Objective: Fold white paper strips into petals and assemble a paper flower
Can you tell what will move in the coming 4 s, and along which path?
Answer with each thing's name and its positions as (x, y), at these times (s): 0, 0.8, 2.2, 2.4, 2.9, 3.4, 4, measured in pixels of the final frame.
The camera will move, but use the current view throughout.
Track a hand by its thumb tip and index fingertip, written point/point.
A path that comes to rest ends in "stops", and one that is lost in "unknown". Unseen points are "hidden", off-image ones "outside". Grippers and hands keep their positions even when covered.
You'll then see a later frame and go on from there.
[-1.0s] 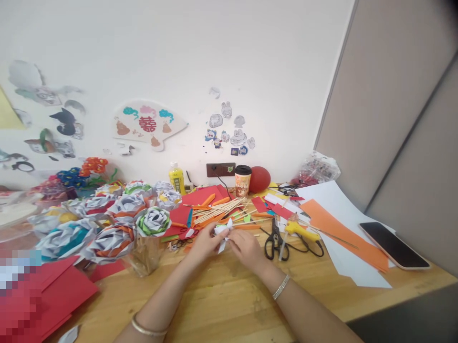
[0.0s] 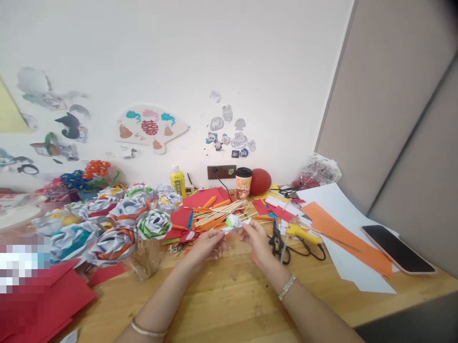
small white and green paper flower: (233, 223) (229, 229) (231, 243) (232, 242) (231, 243) (229, 262) (232, 264)
left hand: (227, 231)/(225, 240) (219, 224)/(216, 238) (229, 236)/(232, 235) (229, 236)/(231, 235) (230, 238)/(229, 240) (233, 248)/(230, 249) (231, 253)/(227, 254)
right hand: (244, 223)/(245, 229) (234, 234)/(235, 228) (232, 235)/(230, 234) (232, 234)/(229, 232) (231, 238)/(232, 239) (230, 250)/(234, 248) (228, 254)/(232, 251)

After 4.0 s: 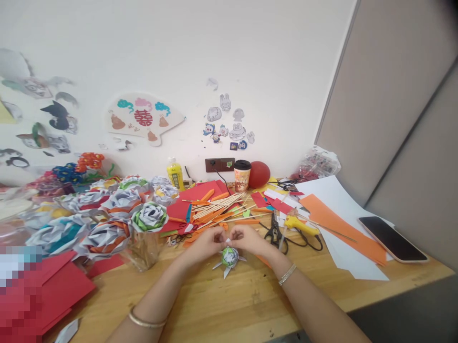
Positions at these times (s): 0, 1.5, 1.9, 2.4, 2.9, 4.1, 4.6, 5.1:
small white and green paper flower: (230, 255) (227, 249) (225, 249) (225, 248) (224, 243) (222, 242) (222, 240) (220, 235)
left hand: (229, 245)/(225, 246) (230, 234)/(225, 238) (229, 233)/(225, 238) (228, 231)/(224, 237) (226, 227)/(222, 233) (225, 224)/(221, 230) (224, 223)/(221, 229) (220, 218)/(217, 223)
right hand: (226, 246)/(230, 243) (228, 238)/(230, 246) (226, 238)/(225, 247) (226, 241)/(223, 248) (227, 235)/(223, 237) (226, 238)/(220, 239) (226, 236)/(221, 236) (229, 233)/(221, 233)

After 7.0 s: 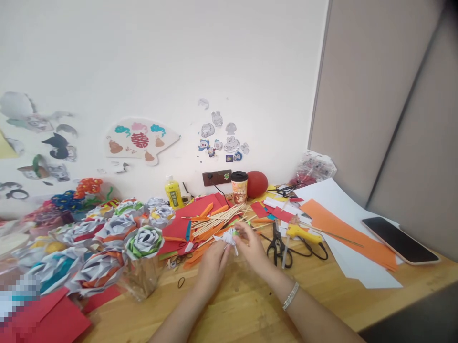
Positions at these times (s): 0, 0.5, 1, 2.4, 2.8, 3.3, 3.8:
small white and green paper flower: (230, 236) (231, 235) (233, 239) (236, 246) (234, 251) stops
left hand: (230, 246)/(234, 250) (231, 246)/(236, 247) (223, 240)/(229, 246) (229, 253)/(231, 254) (230, 259)/(232, 265) (233, 263)/(235, 269) (232, 260)/(233, 270)
right hand: (235, 237)/(235, 224) (235, 236)/(233, 225) (232, 243)/(229, 233) (234, 251)/(227, 238) (235, 256)/(226, 244) stops

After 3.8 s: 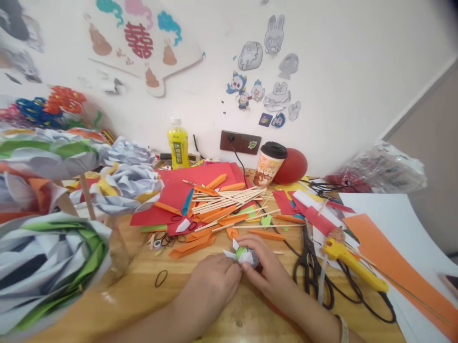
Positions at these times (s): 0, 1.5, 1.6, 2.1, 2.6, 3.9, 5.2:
small white and green paper flower: (246, 256) (246, 251) (245, 256) (244, 252) (243, 253) (248, 275) (242, 280)
left hand: (237, 268)/(235, 278) (236, 270)/(235, 278) (235, 270)/(233, 280) (234, 269)/(233, 280) (235, 270)/(234, 280) (231, 259)/(232, 269) (236, 254)/(230, 265)
right hand: (244, 261)/(236, 245) (241, 261)/(238, 243) (242, 259)/(237, 243) (242, 259)/(237, 243) (243, 257)/(237, 242) (245, 284)/(239, 271) (241, 298)/(236, 275)

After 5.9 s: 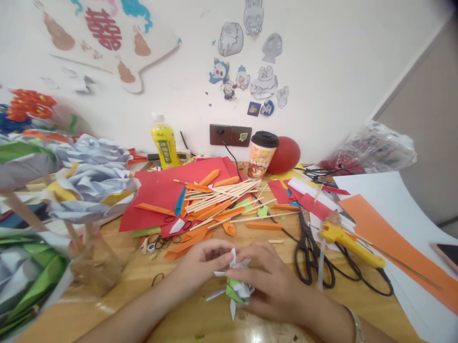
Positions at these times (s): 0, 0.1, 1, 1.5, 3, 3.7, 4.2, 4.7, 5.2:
small white and green paper flower: (238, 287) (239, 282) (238, 276) (236, 270) (236, 278) (237, 275) (230, 268) (234, 263) (234, 271)
left hand: (239, 259)/(238, 255) (240, 262)/(235, 258) (234, 258)/(227, 257) (234, 251)/(235, 244) (232, 252)/(227, 259) (233, 251)/(231, 254) (229, 249)/(227, 252) (218, 238)/(228, 245) (235, 252)/(232, 248)
right hand: (239, 296)/(228, 274) (239, 297)/(230, 262) (244, 276)/(235, 257) (251, 268)/(229, 262) (247, 279)/(229, 266) (251, 275)/(231, 259) (250, 285)/(230, 266) (254, 270)/(238, 254) (255, 273)/(231, 253)

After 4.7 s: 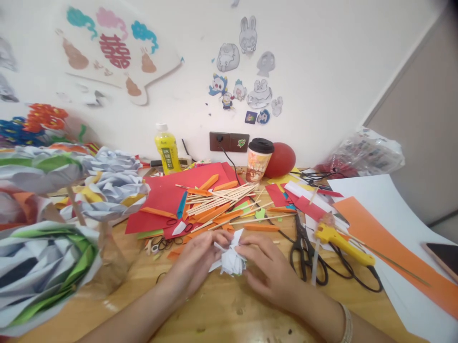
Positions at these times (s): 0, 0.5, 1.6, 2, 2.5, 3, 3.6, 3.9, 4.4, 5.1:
small white and green paper flower: (232, 260) (232, 268) (228, 271) (228, 273) (227, 268) (231, 263) (229, 269) (230, 267) (232, 262) (229, 270)
left hand: (218, 237)/(227, 244) (233, 251)/(230, 247) (234, 249)/(226, 254) (234, 251)/(226, 255) (231, 246)/(224, 251) (226, 244)/(223, 252) (230, 251)/(232, 252) (232, 251)/(231, 257) (222, 238)/(229, 240) (229, 248)/(229, 253)
right hand: (250, 267)/(236, 252) (252, 270)/(229, 251) (246, 287)/(224, 261) (246, 288)/(226, 266) (245, 287)/(226, 252) (239, 279)/(230, 252) (241, 273)/(228, 252) (250, 270)/(231, 254) (248, 267)/(232, 262) (248, 267)/(229, 259)

